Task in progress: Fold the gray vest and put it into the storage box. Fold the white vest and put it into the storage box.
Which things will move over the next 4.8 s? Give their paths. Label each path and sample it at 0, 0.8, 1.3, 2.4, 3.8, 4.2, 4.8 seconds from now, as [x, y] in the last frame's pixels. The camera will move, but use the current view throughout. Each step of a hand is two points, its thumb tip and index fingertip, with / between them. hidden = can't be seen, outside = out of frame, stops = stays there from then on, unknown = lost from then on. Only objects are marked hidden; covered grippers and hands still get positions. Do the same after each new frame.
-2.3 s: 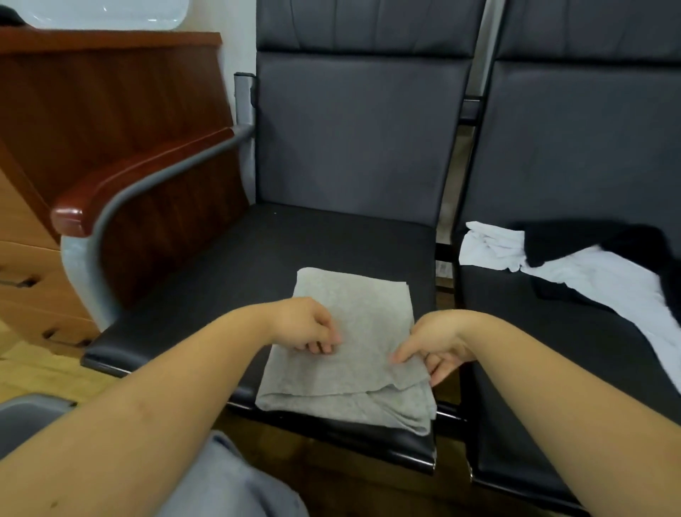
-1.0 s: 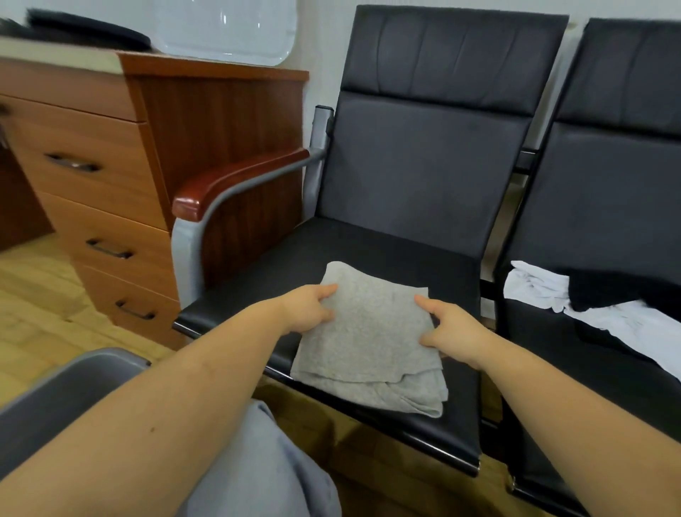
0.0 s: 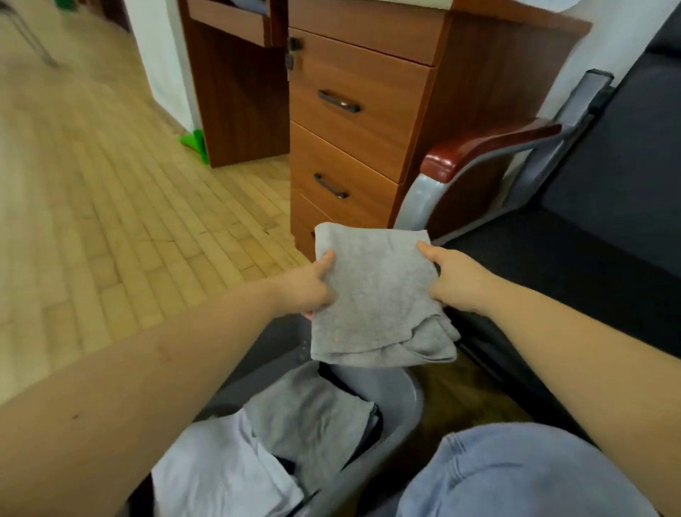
gray vest: [378, 296] [309, 399] [303, 406] hidden hidden hidden hidden
left hand: [333, 297]/[331, 246] [288, 433]/[268, 379] [288, 449]/[265, 411] [574, 347]/[565, 323] outside outside outside
right hand: [430, 282]/[419, 234] [352, 365]/[328, 340] [351, 384]/[329, 357] [613, 375]/[583, 342] outside unknown

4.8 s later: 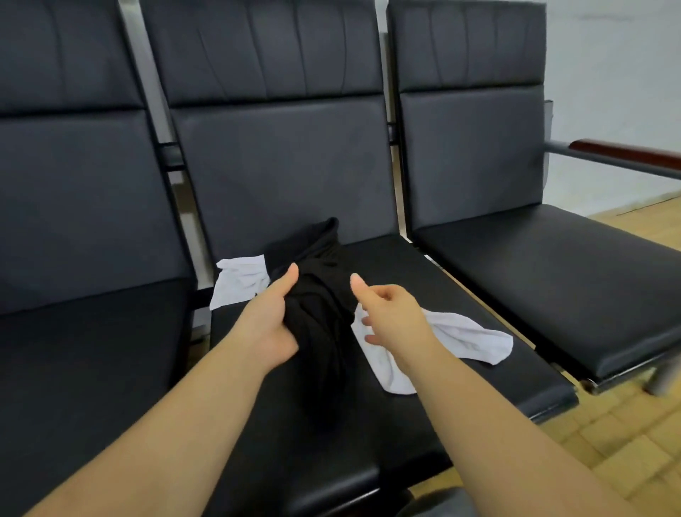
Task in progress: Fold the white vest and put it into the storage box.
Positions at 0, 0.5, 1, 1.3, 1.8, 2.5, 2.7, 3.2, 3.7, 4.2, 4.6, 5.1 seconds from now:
white vest: [381, 354] [381, 354] [381, 354] [381, 354] [381, 354] [381, 354] [381, 354] [327, 350] [306, 365] [228, 342] [39, 454] outside
black garment: [319, 309] [240, 370] [254, 349] [352, 331] [362, 325] [367, 358] [401, 334] [407, 331] [381, 337] stops
left hand: [303, 268]/[335, 279] [196, 309]/[242, 338] [214, 310]/[247, 334] [255, 350]/[251, 344] [307, 358]/[295, 380] [313, 280]/[325, 285] [317, 339]/[313, 352] [321, 364]/[319, 373] [268, 317]/[290, 337] [182, 277]/[218, 282] outside/[91, 340] outside/[48, 406]
right hand: [350, 273]/[357, 305] [227, 308]/[232, 300] [279, 269]/[260, 275] [384, 297]/[375, 301] [302, 343]/[321, 308] [336, 328]/[339, 327] [436, 314]/[435, 287] [345, 312]/[344, 290] [303, 295]/[303, 318] [253, 281]/[250, 324] [247, 297]/[270, 302] [25, 359]/[43, 374]

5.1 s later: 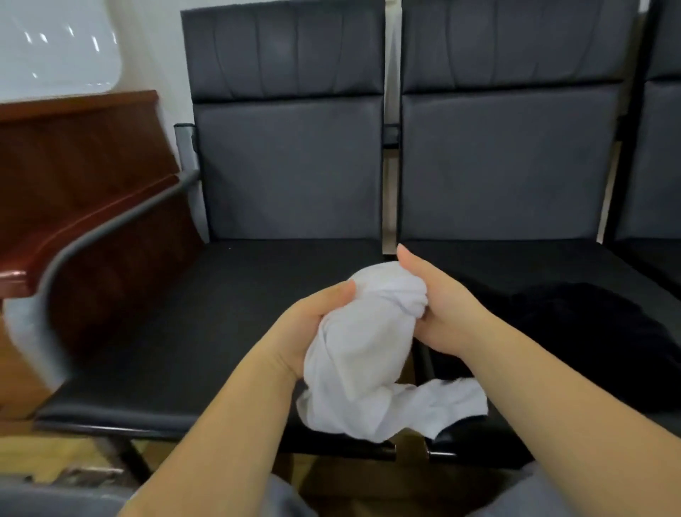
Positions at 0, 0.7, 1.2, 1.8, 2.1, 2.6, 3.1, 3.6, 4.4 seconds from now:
white vest: [365, 352] [333, 340] [332, 369] [326, 441] [374, 400] [357, 437] [378, 394] [356, 433] [364, 441]
left hand: [368, 285]/[380, 291] [283, 352]/[281, 344] [326, 312]/[337, 284] [320, 349]/[328, 340] [329, 343]/[331, 343] [345, 342]/[356, 331] [316, 303]/[331, 304] [328, 300]/[337, 332] [282, 351]/[273, 364]
right hand: [397, 253]/[373, 271] [407, 270]/[404, 281] [345, 366]/[349, 360] [312, 402]/[306, 384] [392, 289]/[365, 301] [335, 344]/[341, 361] [373, 331]/[359, 337] [386, 306]/[368, 297] [448, 269]/[440, 277]

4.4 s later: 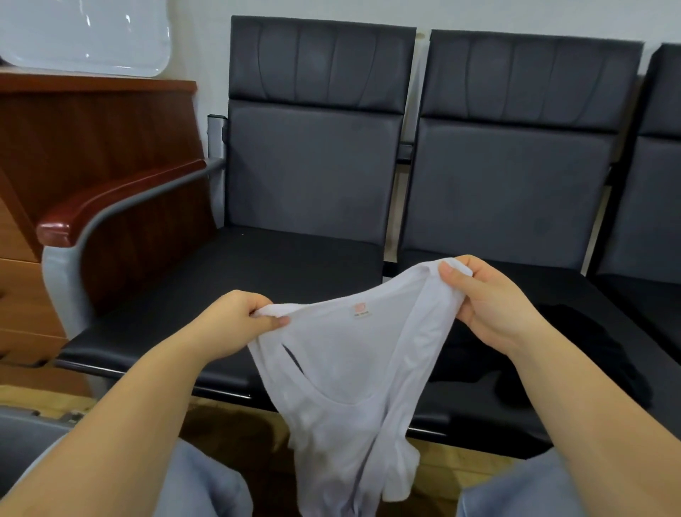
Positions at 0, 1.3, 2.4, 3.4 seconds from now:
white vest: [351, 405] [325, 420] [304, 365] [312, 333]
left hand: [291, 318]/[282, 329] [171, 208]/[190, 161] [294, 301]/[260, 271] [294, 283]/[277, 288]
right hand: [441, 265]/[434, 271] [437, 220]/[400, 238] [329, 295]/[346, 265] [322, 272]/[339, 273]

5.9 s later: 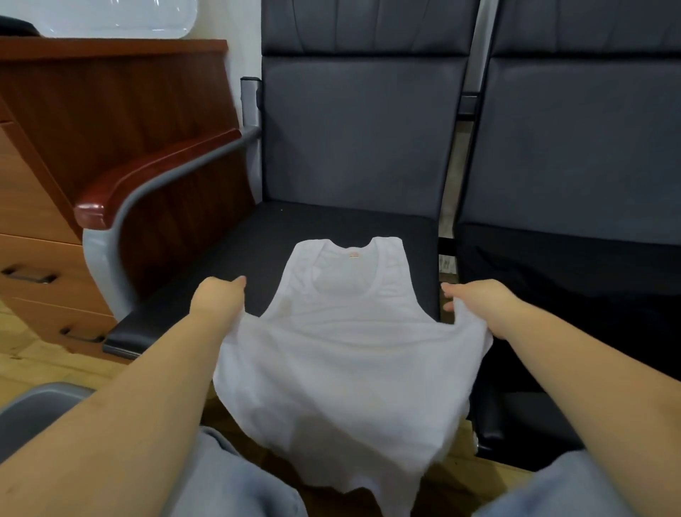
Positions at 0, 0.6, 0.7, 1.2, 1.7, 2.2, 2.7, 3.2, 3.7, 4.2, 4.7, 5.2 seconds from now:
white vest: [349, 368] [374, 358] [377, 357] [378, 376] [385, 380] [374, 408] [370, 405] [367, 419] [350, 388] [323, 344] [323, 321] [323, 290]
left hand: [233, 290]/[216, 284] [359, 277]/[359, 283] [374, 276]/[368, 284] [381, 283]/[371, 311] [344, 303]/[341, 306] [311, 304]/[314, 301] [292, 304]/[296, 300] [267, 315]/[257, 321] [184, 233]/[200, 236] outside/[3, 85] [41, 153]/[47, 121] [152, 197]/[150, 178]
right hand: [438, 283]/[445, 301] [367, 266]/[367, 291] [370, 265]/[373, 293] [432, 267]/[421, 270] [462, 257]/[461, 257] [420, 373]/[389, 334] [497, 339]/[500, 332] [528, 310]/[559, 333] [597, 234]/[569, 256] outside/[665, 80] [611, 103]/[613, 70] [480, 160]/[478, 141]

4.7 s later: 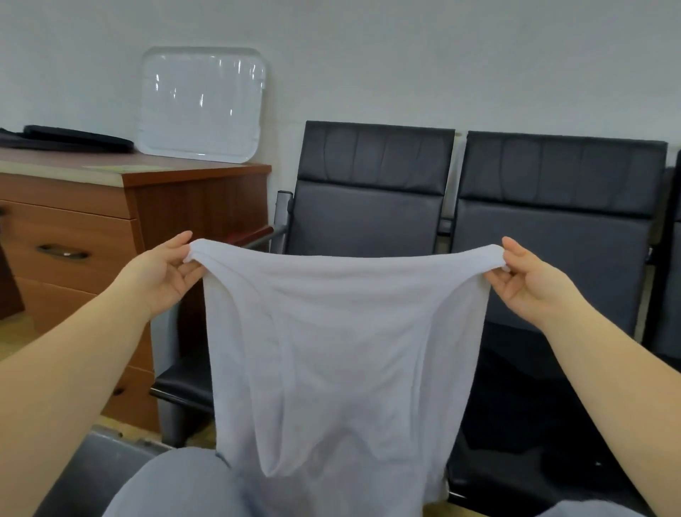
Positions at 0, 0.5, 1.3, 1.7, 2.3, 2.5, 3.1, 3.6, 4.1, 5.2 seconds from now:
white vest: [340, 368] [333, 355] [323, 341] [323, 360] [325, 357] [323, 357] [314, 364] [338, 355] [363, 362] [371, 385]
left hand: [188, 251]/[195, 234] [219, 276]/[217, 262] [215, 297]/[226, 281] [197, 385]/[217, 380] [224, 389]/[219, 393] [220, 383]/[217, 385] [218, 362]/[220, 382] [235, 335]/[230, 338] [355, 302]/[350, 301] [337, 374]/[313, 374]
right hand: [503, 254]/[501, 239] [447, 270]/[447, 257] [436, 293]/[434, 282] [444, 379]/[425, 374] [286, 378]/[283, 378] [223, 397]/[227, 382] [215, 375]/[225, 375] [263, 346]/[268, 350] [401, 340]/[405, 347] [417, 408]/[416, 407]

